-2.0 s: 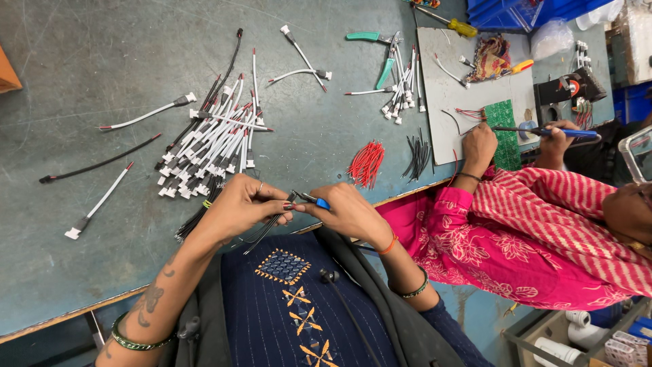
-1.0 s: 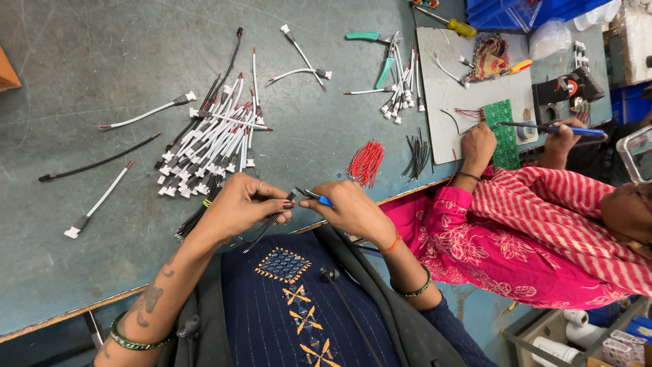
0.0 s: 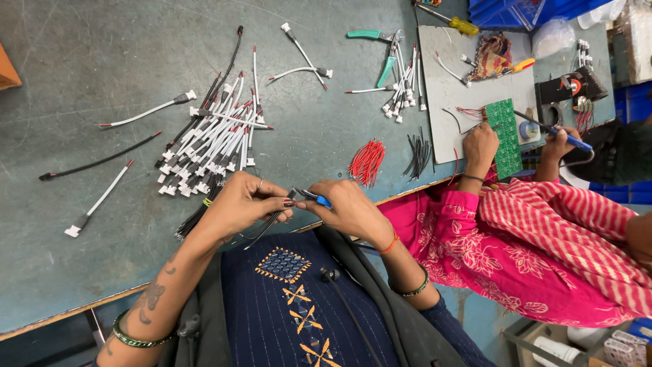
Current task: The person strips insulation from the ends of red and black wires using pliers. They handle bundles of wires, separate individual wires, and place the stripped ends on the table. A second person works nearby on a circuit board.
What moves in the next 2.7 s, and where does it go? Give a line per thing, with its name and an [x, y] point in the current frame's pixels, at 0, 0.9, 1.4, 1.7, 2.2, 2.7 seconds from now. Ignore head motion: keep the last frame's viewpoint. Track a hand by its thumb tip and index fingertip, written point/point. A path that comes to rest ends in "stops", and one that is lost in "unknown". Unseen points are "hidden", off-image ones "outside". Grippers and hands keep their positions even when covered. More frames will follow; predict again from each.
small bunch of black wires: [275, 215] [274, 214] [275, 221] [263, 219] [249, 214] [261, 209]
blue-handled cutting pliers: [320, 200] [318, 198] [316, 205] [303, 202] [296, 185] [312, 186]
left hand: [284, 200]/[291, 203] [283, 199]/[290, 199] [285, 207]/[291, 208] [276, 205]/[281, 207] [264, 199]/[269, 199] [267, 186]/[274, 182]
right hand: [301, 207]/[316, 202] [301, 204]/[319, 203] [301, 210]/[312, 209] [289, 208]/[297, 206] [274, 188]/[291, 188] [289, 181]/[294, 204]

